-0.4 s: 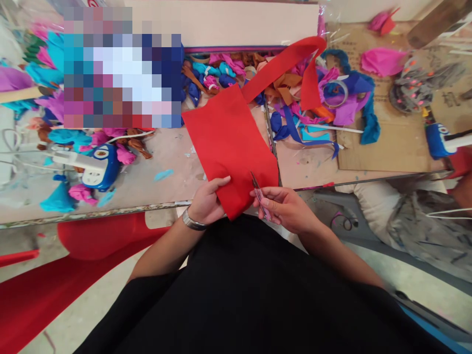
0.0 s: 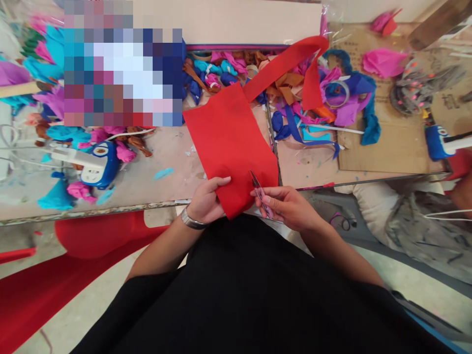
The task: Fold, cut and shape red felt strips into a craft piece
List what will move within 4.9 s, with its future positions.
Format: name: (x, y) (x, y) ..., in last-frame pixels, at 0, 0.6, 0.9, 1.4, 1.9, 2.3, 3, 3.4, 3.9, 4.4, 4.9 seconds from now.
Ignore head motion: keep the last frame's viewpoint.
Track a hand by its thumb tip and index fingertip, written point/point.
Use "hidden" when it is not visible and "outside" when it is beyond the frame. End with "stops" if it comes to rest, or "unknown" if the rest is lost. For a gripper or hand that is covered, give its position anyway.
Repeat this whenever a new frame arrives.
red felt sheet: (231, 148) (230, 147) (231, 147) (229, 149) (230, 150) (234, 152) (235, 153) (234, 153) (233, 144) (246, 120) (226, 140)
left hand: (232, 178)/(245, 168) (231, 178)/(244, 167) (233, 178)/(245, 171) (227, 175)/(241, 169) (229, 173)/(235, 161) (233, 182)/(239, 159) (235, 183)/(239, 160) (236, 182)/(242, 162) (234, 172)/(236, 154) (216, 161)/(224, 149) (233, 181)/(241, 171)
right hand: (260, 198)/(257, 205) (259, 197)/(255, 201) (258, 197)/(252, 198) (258, 197)/(251, 198) (258, 199)/(250, 199) (260, 197)/(252, 198) (259, 197)/(250, 197) (258, 195)/(251, 195) (260, 195)/(253, 197) stops

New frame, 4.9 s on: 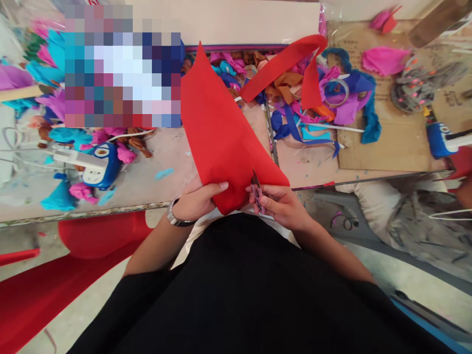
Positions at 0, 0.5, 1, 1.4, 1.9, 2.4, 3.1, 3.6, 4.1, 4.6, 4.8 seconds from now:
red felt sheet: (225, 140) (233, 144) (232, 146) (227, 140) (219, 129) (224, 131) (224, 138) (223, 133) (221, 133) (225, 137) (225, 137)
left hand: (232, 181)/(240, 171) (233, 183)/(241, 177) (233, 184)/(240, 178) (205, 161)/(225, 159) (218, 164)/(218, 149) (222, 164)/(224, 147) (226, 163)/(236, 153) (223, 161)/(229, 148) (223, 161)/(228, 149) (228, 167)/(232, 157) (226, 166)/(231, 154)

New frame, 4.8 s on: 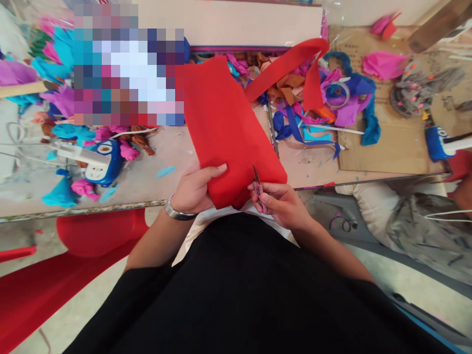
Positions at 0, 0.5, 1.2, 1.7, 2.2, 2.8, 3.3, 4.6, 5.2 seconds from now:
red felt sheet: (229, 136) (227, 135) (233, 131) (233, 125) (230, 123) stops
left hand: (230, 164)/(235, 153) (231, 165)/(235, 159) (229, 168)/(235, 160) (221, 158)/(228, 146) (219, 155)/(230, 149) (220, 158)/(228, 148) (220, 159)/(229, 147) (217, 153)/(226, 145) (218, 153)/(229, 151)

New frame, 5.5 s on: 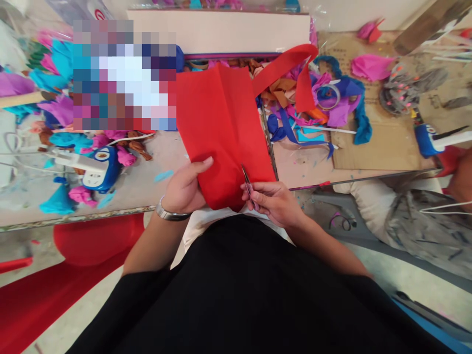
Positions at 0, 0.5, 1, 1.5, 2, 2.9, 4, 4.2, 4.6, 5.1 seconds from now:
red felt sheet: (224, 134) (225, 131) (230, 132) (229, 133) (227, 134) (230, 138) (228, 140) (230, 141) (227, 144) (226, 145)
left hand: (214, 157)/(227, 154) (216, 157)/(216, 144) (218, 162)/(219, 151) (216, 162)/(219, 148) (214, 157)/(216, 145) (216, 155)/(220, 144) (216, 152)/(218, 139) (218, 153)/(220, 138) (219, 157)/(223, 148) (220, 157)/(223, 148)
right hand: (249, 194)/(242, 192) (250, 194)/(242, 190) (248, 195)/(242, 190) (246, 193)/(242, 188) (250, 191)/(241, 192) (248, 191)/(242, 184) stops

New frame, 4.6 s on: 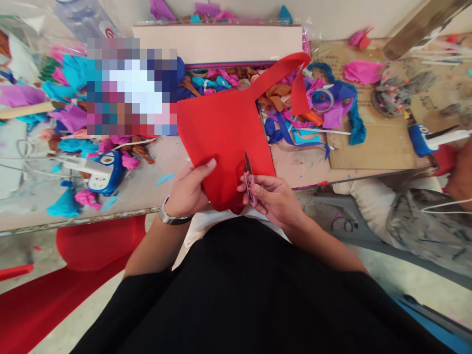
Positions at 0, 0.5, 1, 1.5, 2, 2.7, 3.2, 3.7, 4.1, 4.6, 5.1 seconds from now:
red felt sheet: (226, 146) (225, 147) (227, 149) (229, 153) (228, 153) (227, 158) (227, 160) stops
left hand: (218, 158)/(222, 150) (220, 158)/(222, 150) (216, 154)/(218, 140) (217, 157)/(221, 150) (217, 156)/(221, 147) (217, 161)/(221, 155) (217, 165)/(219, 159) (218, 165)/(221, 156) (217, 158)/(217, 145) (214, 158)/(215, 151) (213, 157)/(214, 144)

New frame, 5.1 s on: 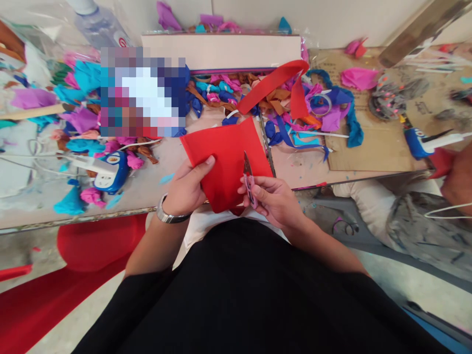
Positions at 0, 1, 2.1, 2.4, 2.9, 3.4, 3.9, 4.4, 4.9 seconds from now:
left hand: (216, 155)/(216, 144) (218, 155)/(218, 148) (221, 158)/(224, 151) (220, 156)/(221, 149) (221, 158)/(222, 150) (223, 162)/(225, 156) (220, 156)/(220, 151) (220, 157)/(221, 150) (218, 158)/(217, 146)

